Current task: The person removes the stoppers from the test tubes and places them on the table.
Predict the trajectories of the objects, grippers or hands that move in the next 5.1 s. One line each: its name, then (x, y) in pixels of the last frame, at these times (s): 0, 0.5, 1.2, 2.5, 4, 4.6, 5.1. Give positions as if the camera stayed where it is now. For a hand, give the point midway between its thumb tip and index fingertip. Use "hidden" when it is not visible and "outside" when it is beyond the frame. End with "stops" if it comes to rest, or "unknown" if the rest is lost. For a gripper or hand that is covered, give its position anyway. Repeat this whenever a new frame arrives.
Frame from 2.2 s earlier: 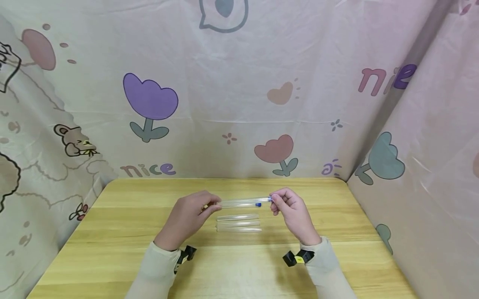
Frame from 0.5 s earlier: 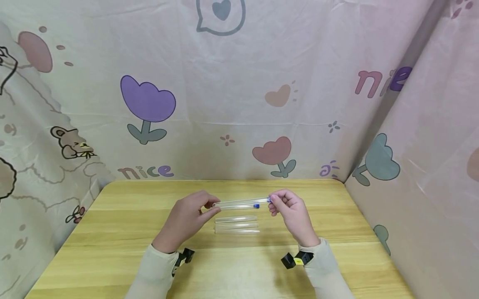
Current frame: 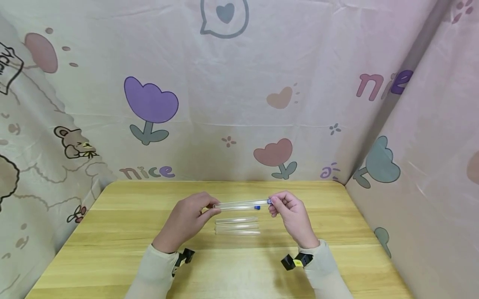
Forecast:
clear test tube: (242, 203) (242, 204) (241, 201) (240, 205) (241, 203) (238, 207) (238, 214)

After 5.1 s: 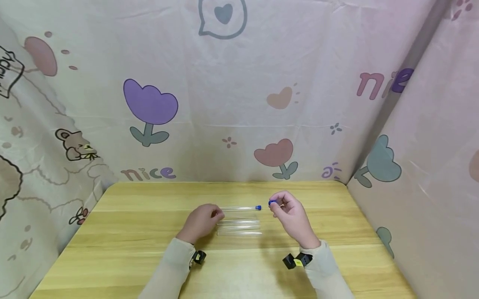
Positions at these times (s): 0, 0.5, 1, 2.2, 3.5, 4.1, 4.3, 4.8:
blue stopper: (272, 203) (269, 203) (286, 210) (297, 226) hidden hidden hidden hidden
left hand: (217, 219) (216, 222) (217, 223) (216, 220) (212, 204) (211, 208) (214, 210) (214, 212)
right hand: (266, 204) (263, 206) (281, 214) (294, 235) (268, 200) (269, 204) (266, 206) (263, 208)

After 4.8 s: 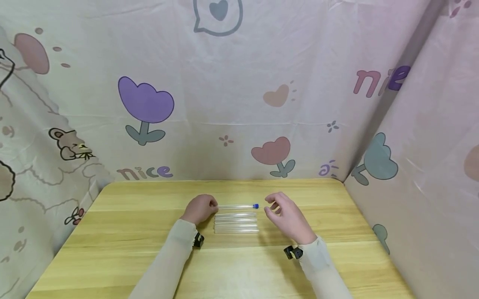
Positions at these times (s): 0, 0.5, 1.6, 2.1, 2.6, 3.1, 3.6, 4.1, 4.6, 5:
clear test tube: (236, 207) (238, 198) (241, 199) stops
blue stopper: (256, 206) (259, 194) (270, 199) stops
left hand: (212, 211) (215, 206) (209, 203) (212, 204) (215, 205) (218, 207) (217, 207) (216, 206) (214, 206) (218, 203)
right hand: (260, 207) (264, 202) (268, 199) (266, 196) (268, 197) (269, 197) (268, 198) (266, 199) (269, 197) (269, 197)

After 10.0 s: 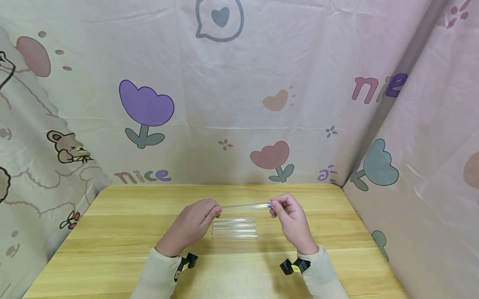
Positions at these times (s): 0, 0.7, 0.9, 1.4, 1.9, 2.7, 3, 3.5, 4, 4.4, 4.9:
right hand: (268, 204) (265, 208) (264, 207) (267, 207) (268, 207) (269, 207) (267, 210) (267, 213) stops

